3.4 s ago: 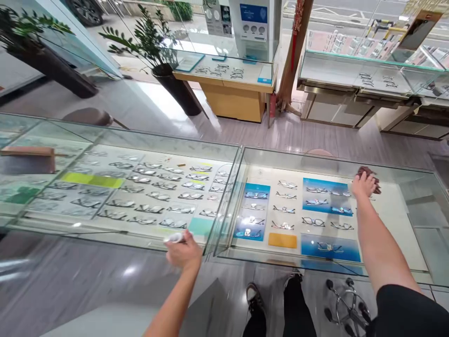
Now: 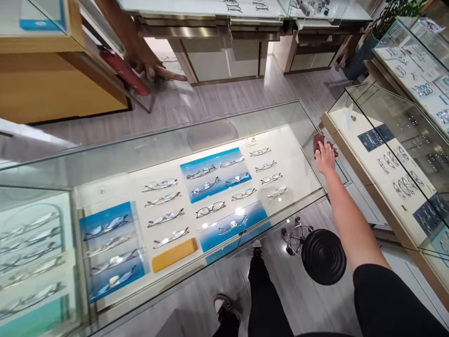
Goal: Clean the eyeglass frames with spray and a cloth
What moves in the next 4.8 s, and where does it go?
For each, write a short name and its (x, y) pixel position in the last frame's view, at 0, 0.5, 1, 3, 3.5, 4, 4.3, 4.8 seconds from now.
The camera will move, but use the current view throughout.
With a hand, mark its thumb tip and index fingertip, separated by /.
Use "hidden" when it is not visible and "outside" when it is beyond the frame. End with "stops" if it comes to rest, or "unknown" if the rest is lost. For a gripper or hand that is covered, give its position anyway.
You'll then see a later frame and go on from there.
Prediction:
brown cleaning cloth: (322, 144) (319, 175) (163, 200) (321, 181) (364, 169) (343, 121) (275, 125) (93, 203)
small white spray bottle: hidden hidden outside hidden hidden (81, 287) (117, 304) (190, 272)
right hand: (317, 151)/(318, 142) (307, 180)/(313, 169) (81, 261)/(99, 228) (322, 191)/(319, 180) (376, 157)/(374, 153) (349, 116)/(348, 110) (284, 117)/(280, 109) outside

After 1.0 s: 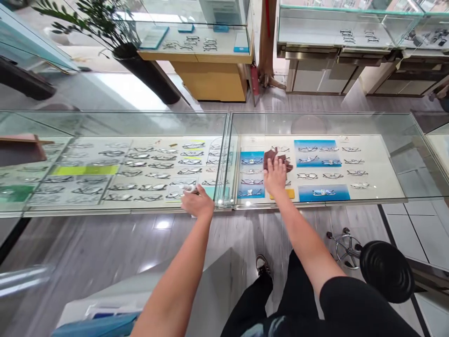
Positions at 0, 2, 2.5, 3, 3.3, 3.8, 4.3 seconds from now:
brown cleaning cloth: (276, 161) (406, 194) outside outside (372, 133) (259, 146) (210, 165)
small white spray bottle: (191, 191) hidden hidden (294, 173) (302, 189) (310, 202) (285, 184)
right hand: (264, 169)/(269, 158) (416, 197)/(411, 188) outside outside (396, 125)/(391, 120) (290, 125)/(281, 120) (372, 186)/(369, 192)

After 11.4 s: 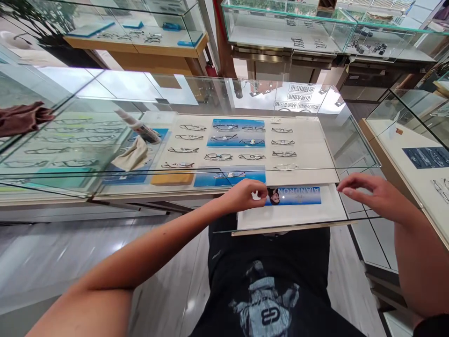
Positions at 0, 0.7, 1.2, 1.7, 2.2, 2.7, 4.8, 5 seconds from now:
glass display case door: (298, 208) (290, 212) stops
dark and clear eyeglasses bunch: (285, 161) (285, 161) (284, 164) (283, 175) (316, 198) (296, 139) (293, 138) (293, 138)
left hand: (265, 198)/(260, 201) (285, 172)/(284, 164) (284, 169)/(282, 168) (285, 179)/(281, 179) (309, 215)/(299, 209) (296, 145)/(289, 144) (206, 144)/(202, 148) (205, 145)/(202, 149)
right hand: (340, 188)/(338, 190) (317, 153)/(319, 147) (317, 153)/(319, 148) (318, 152)/(319, 148) (331, 145)/(333, 149) (331, 145)/(333, 149) unknown

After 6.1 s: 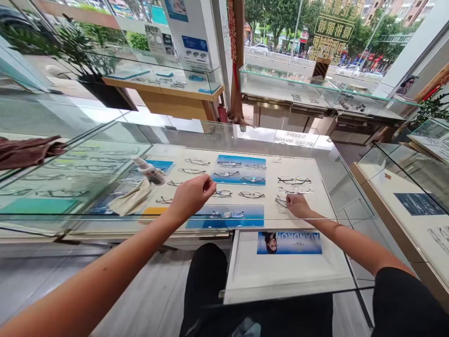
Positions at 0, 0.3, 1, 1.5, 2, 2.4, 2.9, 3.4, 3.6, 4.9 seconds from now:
thin metal eyeglasses bunch: (285, 201) (288, 241) (292, 161) (289, 163) stops
thin dark-rimmed eyeglasses: (226, 215) (226, 215) (226, 215) (226, 215) (226, 215) (226, 215) (224, 215) (224, 213) (237, 219) (233, 197)
left hand: (215, 183)/(207, 189) (219, 184)/(206, 190) (214, 183)/(211, 185) (213, 183)/(211, 185) (214, 183)/(212, 186) (213, 185)/(212, 186) (213, 183)/(212, 185) (212, 183)/(212, 184) (213, 181)/(212, 183) (198, 184)/(194, 189)
right hand: (283, 207)/(284, 202) (298, 242)/(295, 240) (299, 161)/(296, 161) (294, 164)/(291, 164) (295, 163)/(293, 160) (259, 258)/(265, 263) (235, 222)/(232, 219) (231, 219)/(228, 220) (239, 224)/(240, 228) (269, 194)/(268, 188)

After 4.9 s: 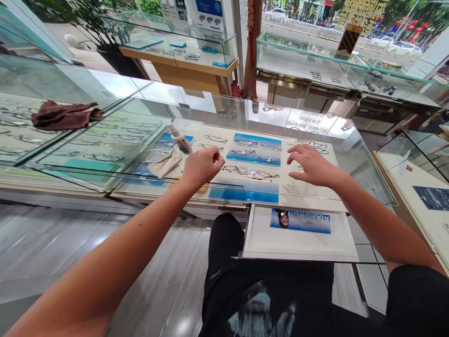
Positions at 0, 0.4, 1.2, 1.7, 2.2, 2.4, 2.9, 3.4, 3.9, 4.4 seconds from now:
dark and clear eyeglasses bunch: (309, 167) (312, 165) (310, 158) (312, 154) stops
right hand: (288, 173)/(287, 168) (313, 168)/(312, 162) (313, 161)/(314, 163) (315, 157)/(314, 159) (316, 158)/(312, 156) (310, 165)/(307, 162) (271, 200)/(271, 195) (267, 172)/(268, 168) (268, 170)/(269, 170) (271, 165)/(267, 167)

